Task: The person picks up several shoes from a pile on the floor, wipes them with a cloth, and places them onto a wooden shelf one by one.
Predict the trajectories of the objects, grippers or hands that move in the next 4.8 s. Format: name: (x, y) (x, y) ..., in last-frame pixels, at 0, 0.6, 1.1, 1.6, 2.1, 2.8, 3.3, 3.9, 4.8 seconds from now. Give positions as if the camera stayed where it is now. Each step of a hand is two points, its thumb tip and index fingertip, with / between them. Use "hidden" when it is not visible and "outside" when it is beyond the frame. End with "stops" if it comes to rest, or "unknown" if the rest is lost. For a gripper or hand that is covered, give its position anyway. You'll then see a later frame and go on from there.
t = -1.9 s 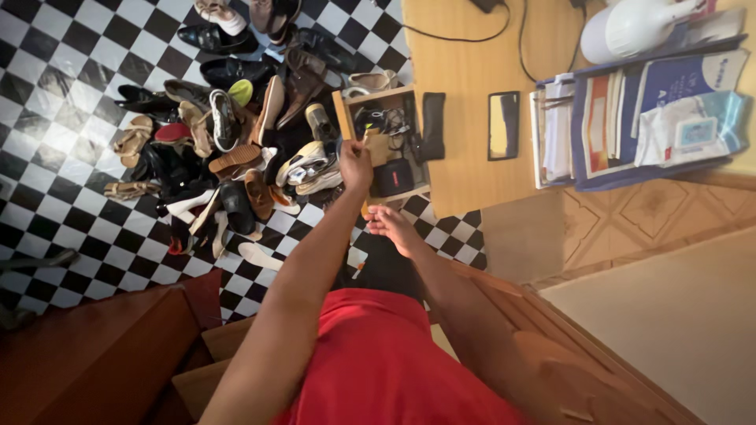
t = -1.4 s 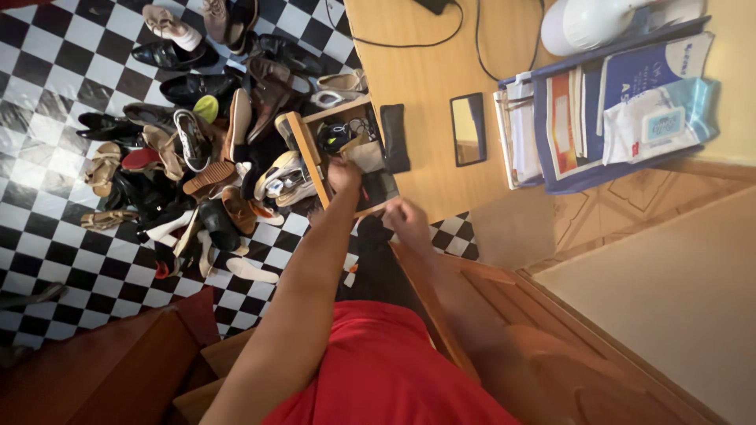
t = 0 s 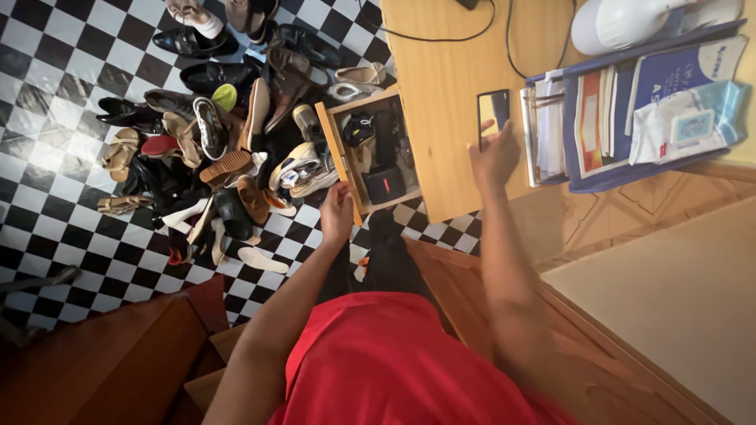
light wooden drawer: (370, 153) (370, 153) (365, 154) (361, 152) (369, 152) (401, 136) (408, 139) stops
black-framed rectangular mirror: (494, 118) (492, 121) (365, 158) (357, 169) hidden hidden hidden hidden hidden
left hand: (349, 193)/(347, 184) (337, 204)/(335, 194) (344, 199)/(338, 190) (349, 189)/(342, 177) (340, 176)/(346, 178) (403, 146)/(423, 150) (377, 216)/(373, 213) (250, 269)/(251, 265) (272, 312)/(272, 307)
right hand: (472, 147)/(506, 125) (477, 142)/(510, 130) (375, 172)/(383, 168) (350, 188)/(356, 188) (393, 220)/(390, 213) (443, 187)/(440, 180) (422, 199)/(419, 193) (300, 251)/(294, 245) (340, 265)/(329, 257)

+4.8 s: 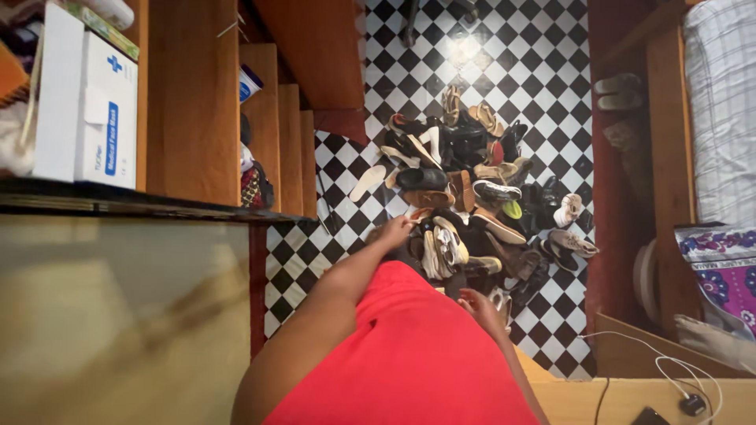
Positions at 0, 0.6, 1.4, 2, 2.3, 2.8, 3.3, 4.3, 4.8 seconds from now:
left hand: (415, 220)/(412, 218) (413, 170)/(410, 169) (436, 261)/(440, 259) (423, 252)/(424, 247) (415, 266)/(417, 258) (423, 381)/(427, 374) outside (426, 361)/(433, 354) (412, 254)/(411, 248)
right hand: (456, 297)/(458, 287) (446, 231)/(450, 227) (356, 329)/(354, 333) (390, 371)/(384, 373) (416, 405)/(409, 410) outside outside outside (433, 302)/(442, 290)

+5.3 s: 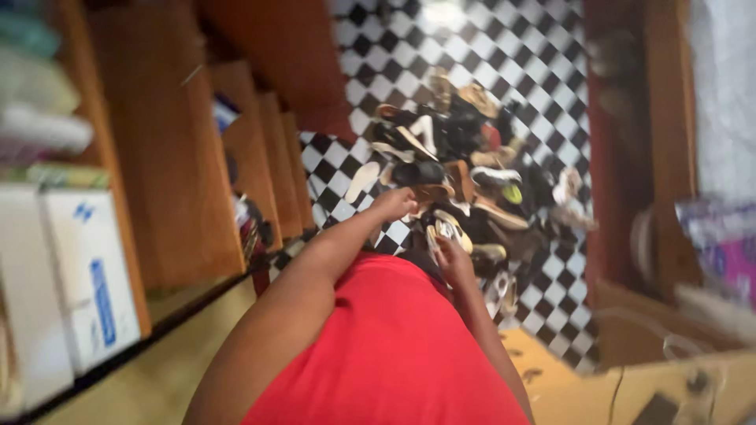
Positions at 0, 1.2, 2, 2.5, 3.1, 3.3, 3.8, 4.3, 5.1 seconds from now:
white bonnet with purple pattern: (240, 218) (240, 218) (245, 215) (248, 214) (262, 199) (280, 190) (328, 146) (343, 170) (370, 166)
red and brown knitted hat: (248, 233) (248, 233) (248, 233) (248, 233) (248, 233) (248, 233) (248, 233) (264, 226) (316, 159)
left hand: (414, 203)/(412, 197) (360, 229)/(354, 224) (311, 236)/(295, 228) (262, 204)/(263, 212) (293, 191)/(291, 196) (313, 188)/(308, 189) (277, 211)/(250, 208) (295, 213)/(280, 220) (364, 161)/(355, 155)
right hand: (439, 248)/(439, 235) (420, 241)/(404, 227) (360, 244)/(351, 236) (374, 195)/(373, 191) (352, 167)/(346, 169) (317, 157)/(311, 159) (335, 134)/(328, 134) (343, 148)/(334, 147) (342, 152)/(345, 155)

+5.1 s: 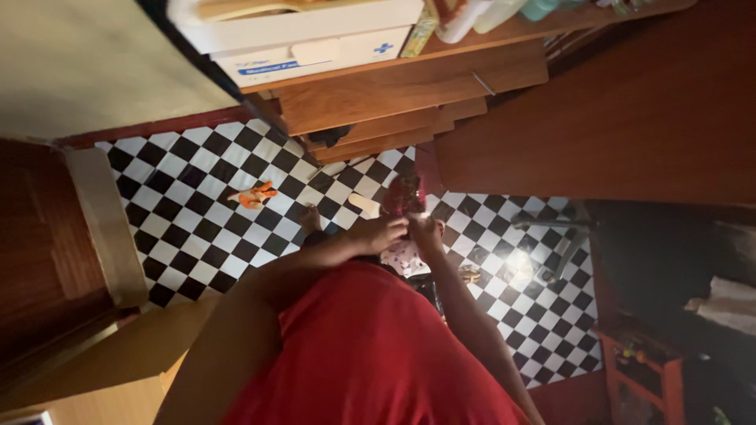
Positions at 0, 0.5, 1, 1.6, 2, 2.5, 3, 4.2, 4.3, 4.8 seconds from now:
white bonnet with purple pattern: (405, 255) (415, 284) (409, 278) (407, 272) (406, 269) (407, 269) (407, 264) (387, 212) (380, 213) (403, 209)
red and brown knitted hat: (405, 194) (432, 236) (425, 234) (420, 226) (419, 224) (418, 223) (416, 215) (365, 163) (359, 161) (351, 187)
black cap: (330, 136) (326, 138) (371, 159) (362, 129) (334, 111) (315, 96) (312, 108) stops
left hand: (405, 240)/(410, 231) (359, 122)/(347, 103) (358, 189)/(353, 184) (317, 178)/(311, 160) (337, 143)/(315, 121) (340, 113)/(319, 80) (372, 152)/(352, 120) (365, 183)/(357, 178) (362, 184)/(356, 180) (354, 197)/(368, 198)
right hand: (412, 217)/(408, 217) (434, 256)/(436, 255) (429, 255)/(427, 249) (424, 240)/(433, 228) (422, 235)/(428, 230) (421, 235)/(422, 230) (419, 231)/(421, 222) (386, 212)/(395, 193) (384, 209)/(396, 199) (365, 228)/(366, 200)

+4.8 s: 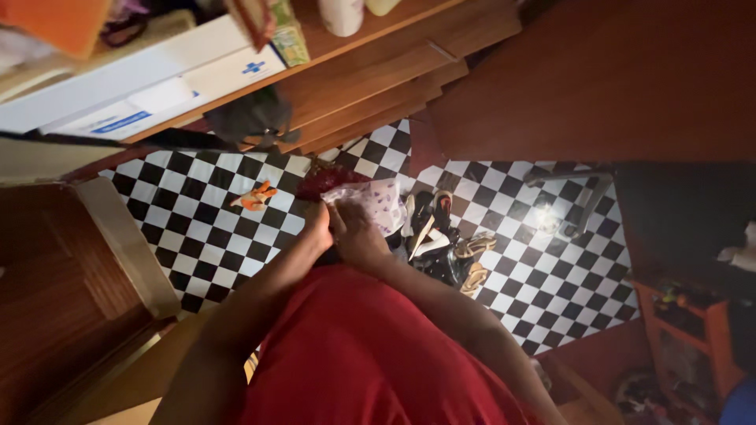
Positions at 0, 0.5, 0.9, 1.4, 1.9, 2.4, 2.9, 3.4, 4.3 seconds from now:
white bonnet with purple pattern: (372, 205) (343, 214) (331, 245) (334, 265) (330, 261) (336, 249) (325, 244) (266, 248) (247, 230)
red and brown knitted hat: (324, 184) (309, 182) (287, 212) (296, 229) (292, 224) (298, 210) (285, 197) (217, 209) (197, 182)
grey cap: hidden hidden hidden hidden hidden (372, 168) (276, 121) hidden hidden
left hand: (329, 195)/(345, 192) (325, 185)/(313, 187) (290, 221)/(286, 215) (301, 252)/(300, 238) (296, 240)/(294, 232) (305, 229)/(302, 219) (286, 213)/(285, 211) (220, 226)/(222, 218) (199, 199)/(203, 194)
right hand: (336, 231)/(331, 202) (360, 195)/(357, 184) (356, 90)/(361, 73) (352, 100)/(359, 82) (357, 96)/(367, 79) (383, 173)/(388, 153) (288, 96)/(298, 62) (283, 49)/(276, 31) (266, 26)/(269, 24)

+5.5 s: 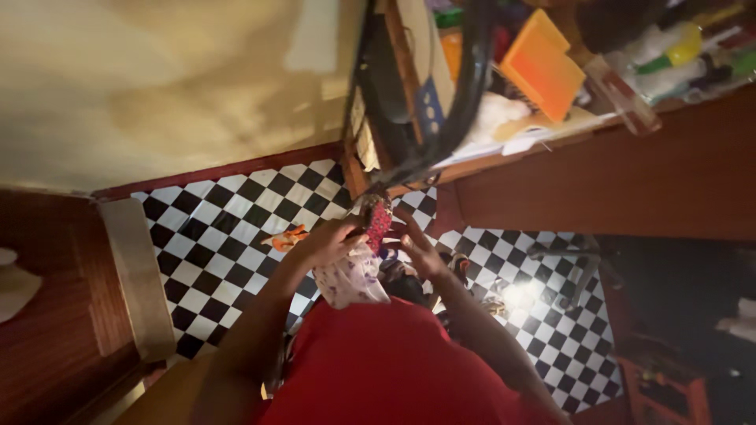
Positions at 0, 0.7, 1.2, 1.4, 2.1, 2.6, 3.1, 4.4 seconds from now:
white bonnet with purple pattern: (348, 275) (411, 270) (428, 267) (430, 268) (423, 251) (423, 254) (394, 248) (401, 201)
red and brown knitted hat: (374, 221) (457, 186) (432, 168) hidden hidden hidden hidden hidden
left hand: (362, 236)/(367, 231) (406, 218)/(413, 199) (428, 217)/(415, 172) (434, 222)/(418, 173) (404, 213)/(405, 200) (421, 231)/(415, 216) (376, 219)/(376, 216) (392, 222)/(386, 201)
right hand: (403, 242)/(395, 212) (481, 178)/(458, 160) (441, 142)/(434, 134) (416, 149)/(421, 142) (476, 169)/(469, 158) (411, 247)/(420, 213) (399, 264)/(405, 227) (398, 217)/(404, 198)

